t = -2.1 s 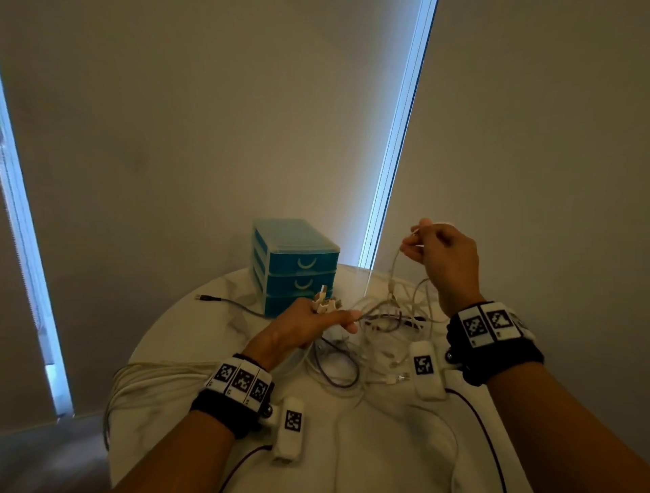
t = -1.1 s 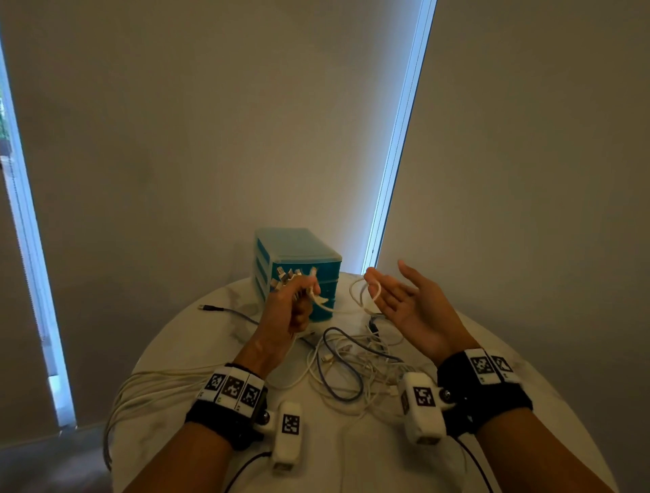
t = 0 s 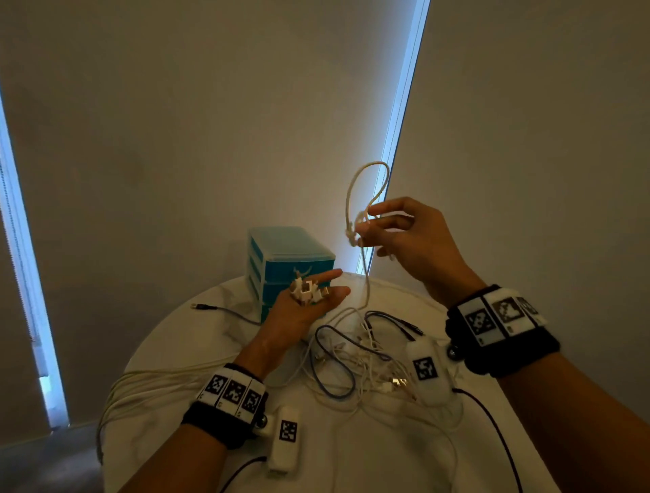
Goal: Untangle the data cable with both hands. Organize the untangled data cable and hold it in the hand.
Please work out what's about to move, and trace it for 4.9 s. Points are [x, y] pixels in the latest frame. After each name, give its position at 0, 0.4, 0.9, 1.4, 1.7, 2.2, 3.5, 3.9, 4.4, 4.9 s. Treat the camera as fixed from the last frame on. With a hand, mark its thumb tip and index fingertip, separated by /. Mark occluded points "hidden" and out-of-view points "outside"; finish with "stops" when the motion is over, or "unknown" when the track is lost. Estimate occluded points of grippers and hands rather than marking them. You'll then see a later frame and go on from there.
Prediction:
bundle of white cables: [308, 292] [294, 285] [296, 285] [299, 291] [260, 274] [246, 281] outside outside outside [190, 248]
white data cable: [361, 219] [347, 246] [349, 243] [388, 197] [362, 248] [347, 285] [197, 278] [230, 245] [110, 257] hidden
left hand: [337, 291]/[338, 274] [325, 281]/[325, 279] [326, 277]/[324, 262] [320, 281]/[330, 288] [298, 267]/[295, 263] [272, 260]/[280, 265] [11, 184]/[1, 208] [54, 179]/[45, 199] outside [240, 251]/[252, 245]
right hand: [362, 223]/[371, 212] [360, 258]/[361, 252] [368, 238]/[369, 232] [409, 191]/[414, 182] [378, 249]/[382, 241] [369, 289]/[372, 279] [265, 231]/[271, 224] [291, 202]/[294, 187] [160, 220]/[154, 204] [196, 241]/[192, 212]

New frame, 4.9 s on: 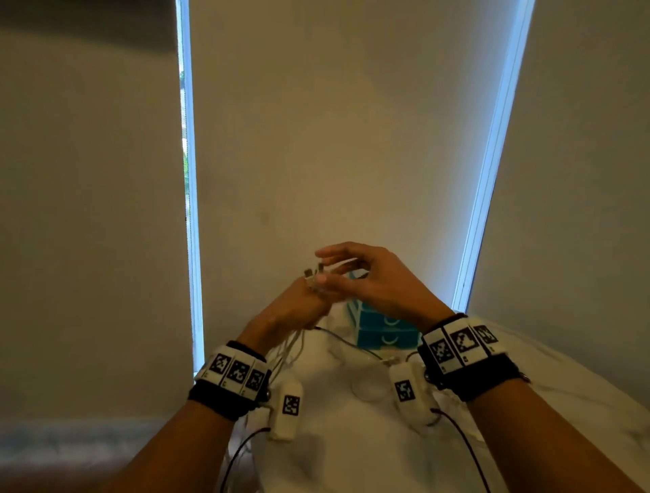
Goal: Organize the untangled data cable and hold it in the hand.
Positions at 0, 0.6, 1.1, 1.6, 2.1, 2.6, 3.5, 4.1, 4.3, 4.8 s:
bundle of white cables: [314, 278] [379, 329] [394, 358] [363, 354] [340, 331] [337, 337] [359, 340] [373, 339] [378, 344] [380, 348]
left hand: [348, 282]/[356, 277] [401, 373]/[397, 356] [385, 399]/[394, 356] [303, 397]/[315, 391] [257, 325]/[257, 322] [246, 285]/[249, 294] [157, 344]/[139, 355] [95, 334]/[152, 271] [99, 328]/[84, 297] [92, 375]/[102, 340]
right hand: [322, 274]/[318, 254] [381, 325]/[376, 310] [386, 361]/[391, 355] [408, 347]/[411, 340] [422, 337]/[426, 331] [412, 342]/[416, 336] [423, 334]/[430, 330] [430, 336]/[437, 331] [434, 337]/[441, 333] [432, 340]/[439, 335]

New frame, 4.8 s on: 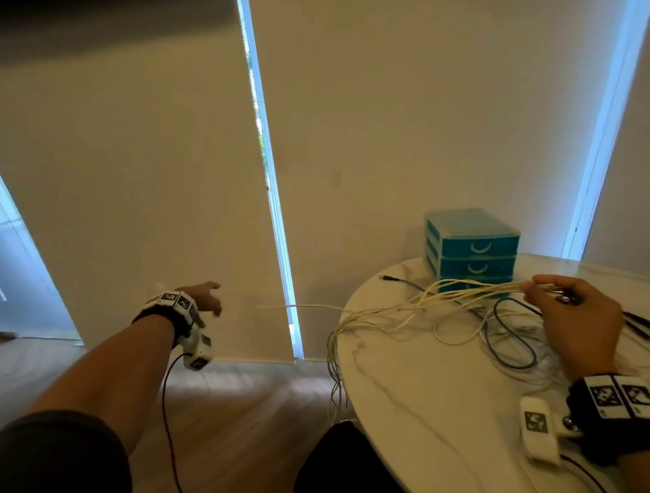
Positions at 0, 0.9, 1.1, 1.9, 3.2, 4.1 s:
bundle of white cables: [462, 292] [445, 293] [418, 292] [502, 308] [440, 262] [439, 259]
long white data cable: hidden hidden hidden hidden [474, 307] [583, 140]
left hand: [217, 314]/[219, 289] [387, 320]/[366, 324] [352, 304]/[326, 313] [507, 269]/[512, 311] [460, 253]/[454, 252] [457, 247]/[456, 251]
right hand: [524, 281]/[535, 277] [507, 281]/[516, 275] [476, 286]/[482, 280] [479, 305]/[481, 298] [476, 304]/[478, 302] outside

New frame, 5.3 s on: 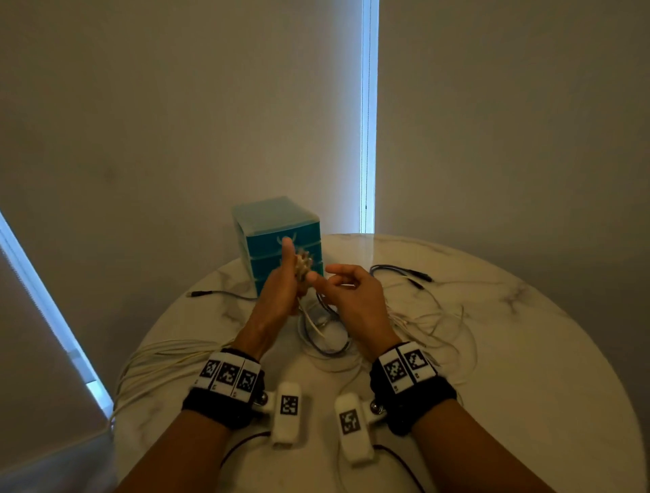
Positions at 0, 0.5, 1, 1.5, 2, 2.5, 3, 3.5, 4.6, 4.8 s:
bundle of white cables: [302, 265] [204, 251] [266, 269] [266, 268] [289, 280] [261, 263] [242, 260] [134, 221] [222, 288] [261, 273]
long white data cable: [313, 320] [293, 281] [295, 299] [347, 268] [316, 315] [322, 263] [323, 321] [265, 306] hidden hidden
left hand: [287, 240]/[313, 275] [224, 225]/[232, 251] [296, 250]/[313, 276] [299, 264]/[306, 271] [322, 278]/[326, 298] [296, 258]/[301, 272] [272, 249]/[281, 254] [170, 201]/[177, 220] [239, 306]/[233, 307] [290, 288]/[272, 282]
right hand: [314, 272]/[329, 266] [324, 287]/[330, 263] [297, 305]/[293, 297] [428, 251]/[413, 244] [292, 324]/[299, 348] [377, 264]/[356, 260] [315, 291]/[295, 293] [309, 221]/[301, 239] [258, 295]/[252, 267] [249, 341]/[254, 298]

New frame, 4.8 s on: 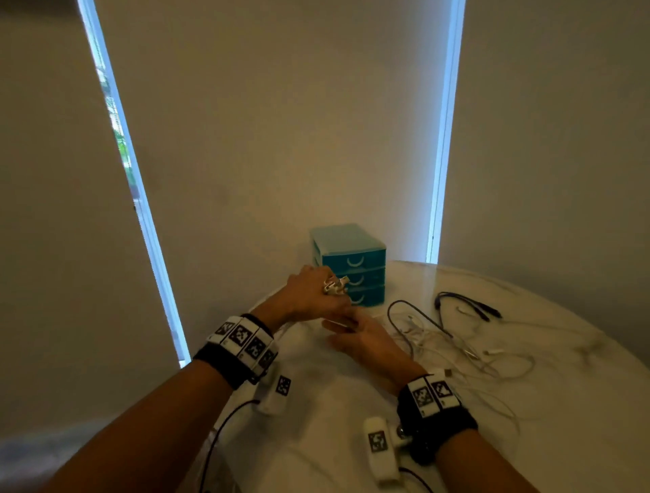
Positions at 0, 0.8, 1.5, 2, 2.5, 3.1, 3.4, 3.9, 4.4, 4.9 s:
bundle of white cables: [335, 287] [361, 336] [337, 340] [377, 329] [423, 315] [358, 275] [354, 273] [348, 268] [404, 304] [328, 267]
dark multi-head cable: [414, 315] [414, 315] [414, 315] [414, 315] [414, 315] [414, 315] [414, 315] [381, 295] [391, 273] [383, 311]
left hand: [357, 302]/[342, 296] [367, 359]/[357, 350] [214, 372]/[206, 375] [334, 333]/[327, 297] [411, 275]/[423, 304] [376, 282]/[374, 283] [371, 276]/[372, 281] [361, 262]/[381, 276] [419, 326]/[423, 338] [342, 256]/[360, 275]
right hand: [320, 340]/[326, 307] [375, 299]/[363, 329] [395, 299]/[377, 319] [394, 283]/[386, 277] [406, 292]/[392, 295] [407, 287]/[416, 279] [390, 293]/[404, 281] [393, 309]/[386, 318] [405, 264]/[393, 278] [412, 331]/[402, 330]

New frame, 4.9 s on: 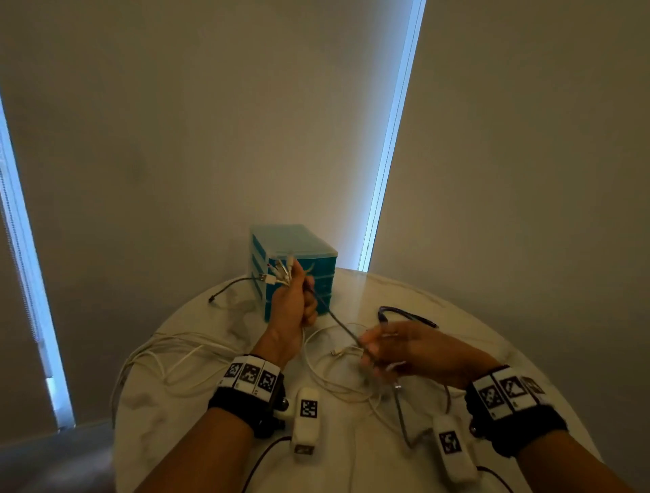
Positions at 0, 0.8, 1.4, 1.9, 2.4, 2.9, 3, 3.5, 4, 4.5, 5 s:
bundle of white cables: [281, 273] [343, 296] [311, 279] [204, 281] [292, 269] [287, 263] [254, 258] [257, 264] [310, 274] [365, 322] [353, 298]
dark multi-head cable: [343, 327] [395, 339] [363, 375] [384, 304] [376, 324] [374, 300] [371, 282] [383, 284] [434, 278] [427, 288] [420, 282]
left hand: [298, 262]/[317, 285] [368, 308]/[365, 322] [341, 276]/[328, 301] [226, 253]/[231, 287] [314, 259]/[331, 285] [307, 261]/[316, 278] [271, 250]/[285, 264] [271, 253]/[291, 257] [343, 274]/[347, 283] [389, 325]/[378, 354] [384, 313]/[380, 300]
right hand: [372, 349]/[360, 347] [420, 257]/[409, 256] [329, 354]/[321, 346] [436, 319]/[453, 326] [390, 281]/[386, 279] [382, 304]/[380, 292] [405, 304]/[404, 296] [406, 312]/[414, 327] [429, 282]/[421, 296] [444, 284]/[425, 295] [423, 282]/[403, 281]

